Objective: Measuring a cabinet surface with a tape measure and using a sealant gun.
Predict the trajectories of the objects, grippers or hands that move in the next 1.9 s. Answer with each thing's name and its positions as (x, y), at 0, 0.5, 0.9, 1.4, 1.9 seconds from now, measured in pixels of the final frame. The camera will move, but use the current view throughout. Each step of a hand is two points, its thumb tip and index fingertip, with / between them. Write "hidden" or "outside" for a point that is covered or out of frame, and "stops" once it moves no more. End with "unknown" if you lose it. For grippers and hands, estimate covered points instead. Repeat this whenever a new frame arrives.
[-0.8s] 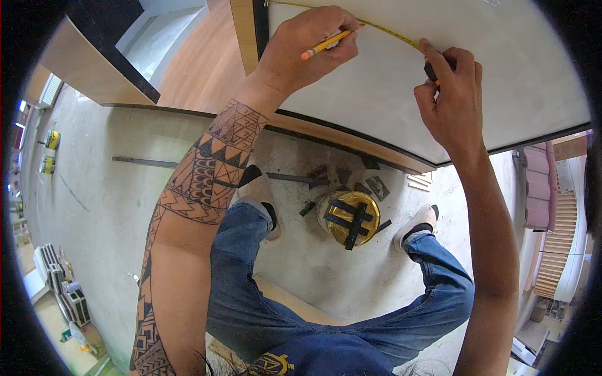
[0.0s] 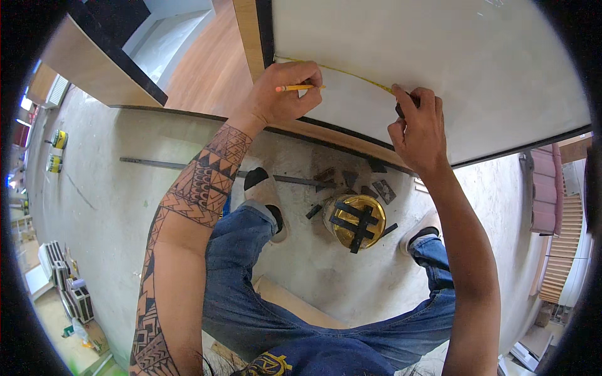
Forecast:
yellow pencil: (298, 87) (324, 48) (327, 45) (306, 99) (303, 85)
black tape measure with yellow blade: (403, 108) (402, 108) (402, 112) (405, 107) (416, 92)
left hand: (316, 89)/(312, 87) (350, 40)/(345, 32) (354, 40)/(348, 32) (326, 96)/(323, 92) (324, 83)/(326, 75)
right hand: (402, 122)/(397, 88) (400, 123)/(394, 88) (400, 127)/(395, 92) (402, 121)/(397, 87) (413, 106)/(407, 71)

